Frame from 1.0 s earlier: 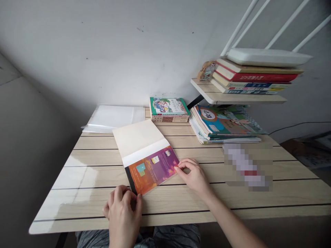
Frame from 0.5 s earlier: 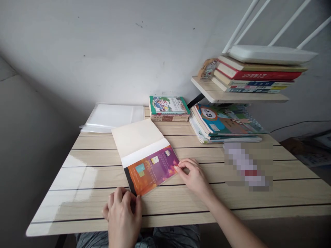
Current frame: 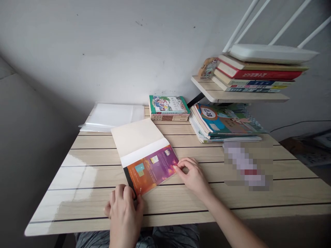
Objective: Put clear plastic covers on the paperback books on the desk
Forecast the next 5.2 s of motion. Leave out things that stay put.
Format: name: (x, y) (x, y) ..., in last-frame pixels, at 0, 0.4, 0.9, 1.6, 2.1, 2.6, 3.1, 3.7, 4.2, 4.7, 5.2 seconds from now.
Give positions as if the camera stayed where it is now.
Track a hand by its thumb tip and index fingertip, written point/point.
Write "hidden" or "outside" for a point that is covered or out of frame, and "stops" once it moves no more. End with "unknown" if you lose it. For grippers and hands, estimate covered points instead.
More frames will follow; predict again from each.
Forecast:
orange and purple paperback: (147, 159) (147, 159) (147, 160) (147, 158) (146, 158) (147, 157) (146, 157) (150, 149) (148, 147) stops
left hand: (133, 194)/(135, 196) (148, 200)/(160, 188) (161, 207)/(159, 184) (160, 203)/(161, 182) (158, 201)/(161, 183) (152, 214)/(149, 191) (153, 218)/(148, 193) (185, 212)/(179, 181) (187, 209)/(180, 176) (191, 216)/(181, 179) (185, 219)/(179, 182)
right hand: (177, 165)/(179, 171) (177, 166)/(178, 171) (177, 166)/(179, 171) (161, 179)/(179, 159) (181, 163)/(191, 152) (184, 160)/(189, 151) (178, 157)/(175, 147) (151, 129)/(150, 126) (164, 148)/(167, 137) (168, 134)/(175, 130) (168, 131)/(174, 128)

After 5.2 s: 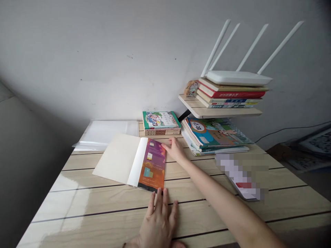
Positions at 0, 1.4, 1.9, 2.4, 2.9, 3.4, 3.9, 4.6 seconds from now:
orange and purple paperback: (143, 163) (147, 160) (162, 162) (162, 161) (156, 165) (152, 170) stops
left hand: (186, 247)/(177, 201) (117, 165)/(106, 168) (144, 159)/(145, 157) (150, 161)/(149, 157) (139, 149)/(143, 154) (170, 189)/(170, 172) (168, 203)/(164, 176) (136, 158)/(133, 156)
right hand: (163, 146)/(168, 143) (162, 163)/(168, 154) (167, 162)/(166, 158) (169, 160)/(167, 157) (169, 163)/(165, 160) (168, 159)/(164, 158) (160, 163)/(157, 151) (164, 157)/(163, 154)

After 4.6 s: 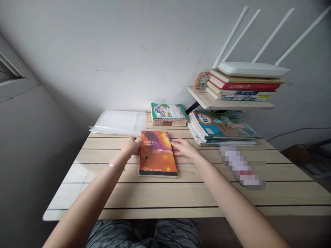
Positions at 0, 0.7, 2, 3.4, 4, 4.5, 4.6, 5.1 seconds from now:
orange and purple paperback: (157, 153) (162, 149) (161, 154) (160, 159) (145, 182) (119, 165) (117, 155) (115, 124)
stack of clear plastic covers: (119, 123) (119, 123) (119, 123) (119, 123) (119, 122) (123, 104) (132, 108) (184, 138)
left hand: (143, 143)/(141, 141) (151, 136)/(147, 138) (151, 149)/(145, 142) (151, 151)/(146, 151) (130, 176)/(128, 176) (110, 157)/(107, 156) (110, 147)/(107, 147) (117, 120)/(114, 118)
right hand: (169, 143)/(168, 142) (172, 139)/(171, 140) (170, 142)/(169, 149) (167, 150)/(166, 148) (131, 135)/(124, 129) (137, 110)/(134, 109) (147, 106)/(145, 104) (215, 144)/(204, 135)

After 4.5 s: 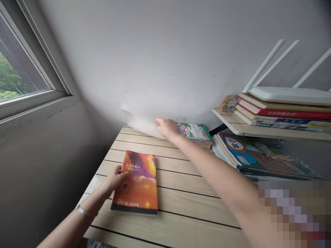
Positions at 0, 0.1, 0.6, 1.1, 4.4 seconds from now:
orange and purple paperback: (137, 181) (135, 169) (135, 137) (134, 134) (134, 134)
stack of clear plastic covers: (147, 120) (156, 124) (217, 165) (183, 177) (272, 160)
green illustrated paperback: (194, 132) (194, 132) (194, 132) (194, 132) (187, 129)
stack of pink paperbacks: (202, 144) (202, 144) (202, 144) (202, 144) (185, 141)
left hand: (131, 171)/(127, 170) (131, 161)/(128, 160) (138, 134)/(135, 131) (143, 146)/(144, 145) unknown
right hand: (160, 127)/(156, 125) (172, 124)/(169, 122) (262, 180)/(243, 166) (211, 204)/(193, 193) (198, 138)/(199, 143)

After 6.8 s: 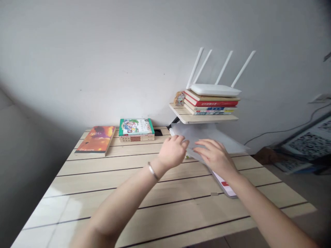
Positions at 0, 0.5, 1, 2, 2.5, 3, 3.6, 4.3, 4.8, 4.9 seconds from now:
single clear plastic cover: (199, 138) (201, 135) (135, 180) (137, 183) (135, 191) (135, 192) (134, 191) (133, 195) stops
green illustrated paperback: (136, 127) (136, 127) (136, 127) (136, 127) (136, 127) (136, 127) (150, 126) (156, 180) (156, 183) (157, 183)
left hand: (184, 149)/(188, 144) (175, 137)/(178, 138) (115, 179)/(121, 175) (129, 228)/(138, 205) (147, 198)/(152, 180) (148, 199)/(153, 182) (149, 201)/(153, 183) (143, 197)/(147, 179) (143, 191)/(142, 175) (147, 201)/(143, 173)
right hand: (200, 149)/(193, 150) (199, 162)/(196, 156) (202, 151)/(196, 148) (169, 207)/(158, 191) (155, 159)/(149, 154) (148, 136)/(146, 132) (156, 124)/(158, 120) (144, 207)/(142, 207) (167, 166)/(168, 166) (166, 166)/(167, 166)

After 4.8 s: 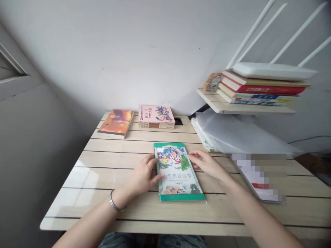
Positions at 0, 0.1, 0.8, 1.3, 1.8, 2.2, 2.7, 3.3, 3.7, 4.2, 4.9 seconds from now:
single clear plastic cover: (151, 178) (151, 178) (153, 175) (153, 170) stops
green illustrated paperback: (177, 170) (178, 170) (181, 166) (180, 159) (183, 161) (180, 162) (181, 163) (180, 163) (180, 164) (180, 163) (183, 162)
left hand: (161, 175)/(160, 160) (165, 184)/(161, 159) (169, 178)/(161, 155) (162, 171)/(158, 154) (162, 174)/(158, 156) (158, 172)/(158, 157) (155, 169)/(157, 155) (114, 139)/(116, 131) (107, 136)/(111, 132) (109, 132)/(112, 127) (163, 175)/(162, 154)
right hand: (187, 155)/(188, 155) (186, 155)/(187, 156) (179, 147)/(180, 149) (183, 144)/(186, 142) (183, 145)/(187, 144) (181, 146)/(185, 145) (180, 147)/(184, 146) (180, 147)/(184, 146) (181, 147)/(184, 147) (180, 146)/(184, 146) (184, 144)/(186, 143)

